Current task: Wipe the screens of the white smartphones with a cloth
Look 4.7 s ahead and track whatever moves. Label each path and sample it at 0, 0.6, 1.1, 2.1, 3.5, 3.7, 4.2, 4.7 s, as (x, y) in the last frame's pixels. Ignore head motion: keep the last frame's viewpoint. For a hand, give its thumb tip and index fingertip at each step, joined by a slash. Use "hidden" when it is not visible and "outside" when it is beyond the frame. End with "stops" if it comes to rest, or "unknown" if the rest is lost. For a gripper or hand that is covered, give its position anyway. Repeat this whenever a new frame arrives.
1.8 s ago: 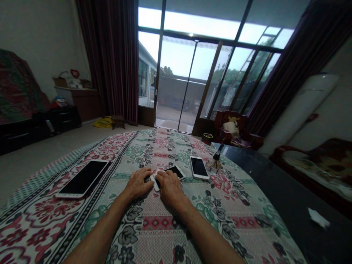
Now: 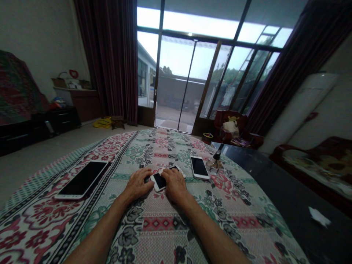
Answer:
small white wiping cloth: (162, 172) (161, 172) (172, 167) (168, 170) (175, 169) (170, 172) (173, 170) (163, 176)
right hand: (165, 179)/(160, 177) (162, 180)/(159, 178) (177, 173)/(171, 171) (172, 177)/(167, 175) (179, 175)/(174, 172) (172, 180)/(168, 176) (177, 176)/(172, 173) (165, 186)/(160, 182)

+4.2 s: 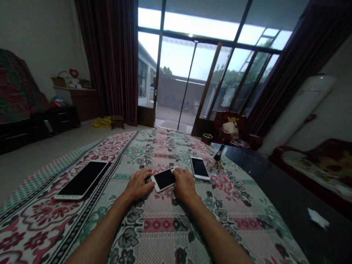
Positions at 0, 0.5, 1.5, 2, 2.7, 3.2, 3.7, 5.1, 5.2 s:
small white wiping cloth: (174, 171) (163, 177) (174, 171) (161, 178) (166, 177) (176, 173) (167, 177) (163, 181) (166, 178)
right hand: (177, 177)/(172, 174) (165, 187)/(161, 183) (177, 178)/(173, 176) (163, 189)/(158, 186) (168, 187)/(164, 182) (180, 179)/(175, 179) (170, 184)/(166, 182) (165, 190)/(162, 188) (169, 187)/(165, 186)

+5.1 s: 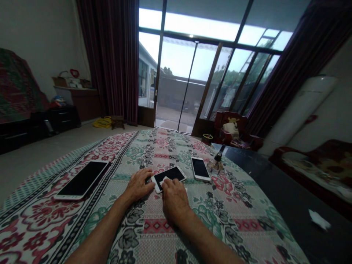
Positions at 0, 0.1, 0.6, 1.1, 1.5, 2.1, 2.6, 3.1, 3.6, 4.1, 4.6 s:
small white wiping cloth: (164, 181) (166, 179) (165, 180) (175, 176) (164, 180) (160, 184) (172, 174) (168, 175) (167, 172) (170, 171) (155, 176)
right hand: (166, 191)/(162, 189) (170, 187)/(166, 187) (167, 191)/(164, 186) (179, 183)/(174, 182) (167, 188)/(164, 187) (161, 194)/(157, 192) (175, 182)/(170, 177) (172, 182)/(166, 179) (171, 179)/(165, 176) (174, 178)/(169, 177) (161, 184)/(155, 181)

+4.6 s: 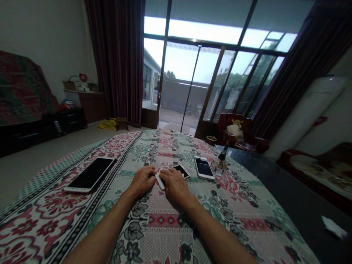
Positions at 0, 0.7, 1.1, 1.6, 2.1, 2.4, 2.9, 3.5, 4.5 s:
small white wiping cloth: (159, 173) (157, 175) (159, 178) (162, 185) (157, 177) (161, 183) (157, 174) (163, 183) (158, 175)
right hand: (165, 181)/(159, 178) (162, 182)/(157, 180) (165, 187)/(160, 188) (165, 194)/(161, 194) (163, 186)/(156, 181) (165, 191)/(161, 192) (161, 183)/(156, 179) (165, 191)/(162, 192) (162, 183)/(157, 180)

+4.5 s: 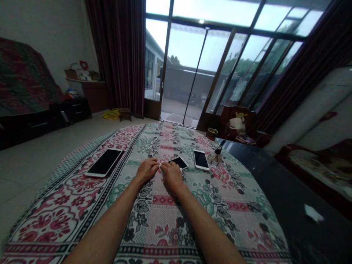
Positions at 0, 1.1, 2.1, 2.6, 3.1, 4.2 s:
small white wiping cloth: (161, 165) (163, 166) (168, 165) (172, 160) (176, 166) (179, 160)
right hand: (164, 172)/(160, 169) (165, 172)/(161, 169) (172, 172)/(167, 169) (175, 165)/(171, 165) (180, 172)/(174, 168) (183, 164)/(178, 163)

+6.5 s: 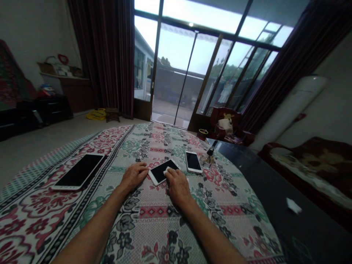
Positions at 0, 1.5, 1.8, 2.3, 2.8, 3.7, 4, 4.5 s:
small white wiping cloth: (167, 171) (162, 174) (170, 168) (164, 170) (159, 170) (154, 170) (167, 162) (157, 166)
right hand: (170, 179)/(164, 173) (164, 182)/(160, 177) (174, 176)/(167, 170) (168, 178)/(162, 172) (162, 180)/(156, 173) (158, 178)/(152, 173) (170, 168)/(165, 165) (159, 173)/(157, 174)

